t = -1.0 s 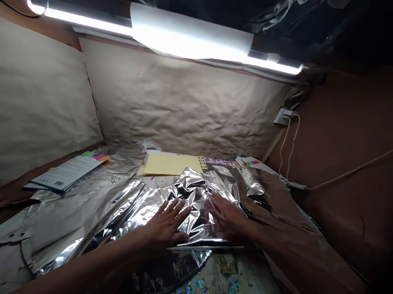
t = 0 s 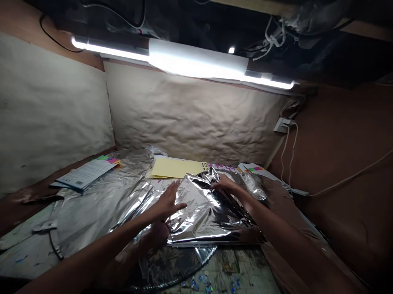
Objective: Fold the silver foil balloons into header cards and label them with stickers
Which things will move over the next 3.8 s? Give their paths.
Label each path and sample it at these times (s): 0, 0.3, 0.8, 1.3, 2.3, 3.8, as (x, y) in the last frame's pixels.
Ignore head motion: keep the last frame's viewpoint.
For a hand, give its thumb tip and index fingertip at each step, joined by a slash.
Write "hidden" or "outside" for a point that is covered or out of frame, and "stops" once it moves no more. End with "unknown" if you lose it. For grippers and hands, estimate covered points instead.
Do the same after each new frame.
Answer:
silver foil balloon: (206, 211) (200, 169) (192, 237) (189, 219) (190, 235) (191, 229)
left hand: (187, 205)/(180, 181) (188, 158)/(184, 155) (159, 262)/(176, 255) (164, 232)/(169, 214) (167, 262)/(164, 256) (190, 242)/(189, 215)
right hand: (211, 185)/(217, 185) (219, 159)/(223, 160) (214, 256)/(205, 254) (212, 236)/(210, 210) (209, 236)/(208, 248) (195, 249)/(194, 218)

